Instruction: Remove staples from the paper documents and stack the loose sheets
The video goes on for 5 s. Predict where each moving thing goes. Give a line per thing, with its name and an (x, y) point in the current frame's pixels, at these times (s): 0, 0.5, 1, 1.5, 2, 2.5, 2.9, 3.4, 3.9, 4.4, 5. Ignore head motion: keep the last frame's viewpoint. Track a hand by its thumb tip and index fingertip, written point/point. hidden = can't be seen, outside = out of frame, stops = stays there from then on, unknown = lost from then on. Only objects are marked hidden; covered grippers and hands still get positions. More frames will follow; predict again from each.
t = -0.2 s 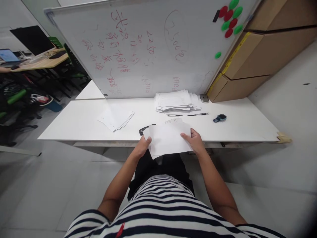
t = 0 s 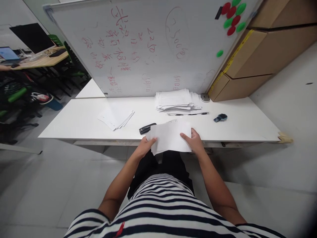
set of white paper sheets: (171, 136) (168, 138) (171, 130) (174, 128) (178, 134) (174, 133) (171, 133) (172, 133) (172, 135) (170, 135) (174, 132)
left hand: (157, 138)/(158, 136) (156, 138)/(158, 135) (158, 131)/(161, 128) (156, 128)/(152, 120) (152, 131)/(149, 128) (153, 132)/(150, 129) (152, 131)/(151, 130) (160, 119)/(156, 115) (160, 121)/(156, 117) (146, 121)/(149, 118) (148, 132)/(147, 127)
right hand: (181, 133)/(183, 131) (179, 139)/(178, 139) (175, 132)/(175, 131) (184, 134)/(183, 135) (186, 138)/(185, 137) (183, 136)/(183, 135) (181, 134)/(180, 134) (181, 137)/(180, 137) (180, 138)/(180, 138) (180, 138)/(181, 136) (185, 136)/(185, 134)

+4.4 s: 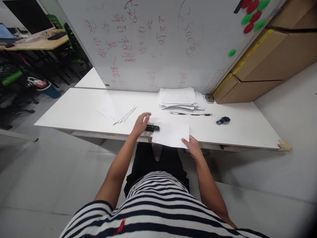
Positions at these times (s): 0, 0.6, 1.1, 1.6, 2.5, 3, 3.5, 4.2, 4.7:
set of white paper sheets: (171, 134) (176, 131) (183, 133) (181, 133) (180, 95) (178, 96) (178, 96) hidden hidden
left hand: (148, 117)/(151, 115) (149, 129)/(148, 124) (149, 128)/(148, 123) (149, 128)/(148, 123) (149, 128)/(148, 123) (149, 128)/(147, 123) (149, 128)/(148, 123) (132, 116)/(131, 111) (123, 115)/(119, 113)
right hand: (182, 138)/(182, 136) (187, 136)/(187, 134) (198, 136)/(197, 134) (195, 137)/(195, 135) (190, 93)/(191, 95) (186, 120)/(193, 113) (187, 123)/(191, 119) unknown

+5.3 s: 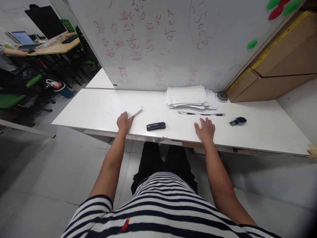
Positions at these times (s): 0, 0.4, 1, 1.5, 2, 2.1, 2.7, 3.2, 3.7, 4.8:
set of white paper sheets: (127, 109) (129, 110) (130, 109) (180, 131) (180, 132) (183, 129) (179, 131) (184, 132) (187, 134) (183, 135)
left hand: (133, 117)/(127, 113) (130, 116)/(128, 114) (124, 113)/(125, 117) (155, 129)/(160, 126) (162, 133)/(162, 128) (163, 132)/(165, 130) (164, 131)/(165, 129) (161, 129)/(162, 127) (159, 129)/(156, 125) (158, 131)/(156, 126)
right hand: (196, 123)/(201, 119) (196, 123)/(201, 119) (196, 123)/(201, 119) (195, 136)/(195, 118) (193, 130)/(193, 127) (192, 130)/(193, 127) (185, 133)/(187, 132) (192, 137)/(193, 134) (196, 138)/(198, 135) (194, 138)/(194, 136)

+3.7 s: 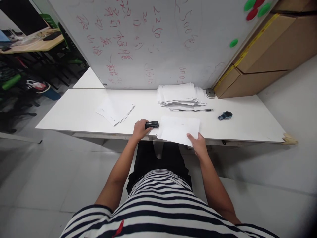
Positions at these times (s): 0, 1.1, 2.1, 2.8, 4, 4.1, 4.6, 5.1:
black stapler: (152, 124) (150, 126) (149, 126) (150, 125) (143, 127) (143, 126) (151, 127) (150, 126)
set of white paper sheets: (179, 130) (175, 131) (179, 128) (173, 129) (172, 130) (173, 130) (170, 132) (189, 125)
left hand: (152, 128)/(149, 123) (151, 129)/(148, 125) (151, 129)/(148, 125) (151, 129)/(148, 125) (167, 119)/(162, 110) (168, 120)/(162, 110) (145, 111)/(148, 110) (148, 122)/(148, 124)
right hand: (187, 133)/(189, 130) (186, 133)/(186, 131) (188, 133)/(189, 130) (182, 131)/(182, 130) (182, 131)/(181, 130) (182, 131)/(181, 130) (181, 135)/(181, 133) (202, 128)/(202, 125)

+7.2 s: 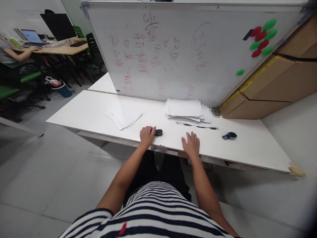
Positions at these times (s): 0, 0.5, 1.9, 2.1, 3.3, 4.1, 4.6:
set of white printed forms: (124, 116) (125, 116) (186, 140) (183, 139) (184, 138) (187, 141) (182, 144)
left hand: (155, 128)/(154, 131) (132, 124)/(126, 119) (164, 137)/(165, 137) (162, 137)/(162, 136) (167, 143)/(168, 140) (158, 135)/(155, 129) (158, 138)/(154, 134)
right hand: (184, 138)/(187, 133) (184, 138)/(187, 133) (194, 147)/(199, 138) (193, 142)/(191, 139) (189, 142)/(190, 140) (196, 149)/(197, 145) (191, 150)/(192, 146)

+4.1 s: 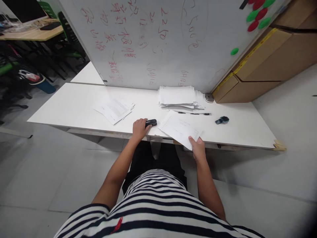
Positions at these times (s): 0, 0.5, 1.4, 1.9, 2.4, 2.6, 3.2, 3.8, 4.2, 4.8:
black stapler: (150, 123) (150, 126) (141, 125) (141, 125) (149, 127) (149, 127) (147, 125) stops
set of white printed forms: (180, 129) (175, 132) (170, 134) (171, 133) (170, 135) (170, 133) (177, 133) (176, 133) (175, 133) (175, 94)
left hand: (152, 125)/(148, 119) (152, 128)/(148, 125) (164, 117)/(161, 115) (163, 116)/(161, 113) (149, 129)/(147, 123) (151, 130)/(148, 124) (149, 127)/(144, 123) stops
right hand: (190, 136)/(190, 131) (185, 137)/(185, 133) (181, 137)/(179, 135) (180, 138)/(179, 135) (180, 138)/(181, 135) (181, 138)/(182, 135) (191, 135)/(191, 132) (190, 136)/(190, 133) (188, 136)/(188, 134) (184, 93)/(187, 91)

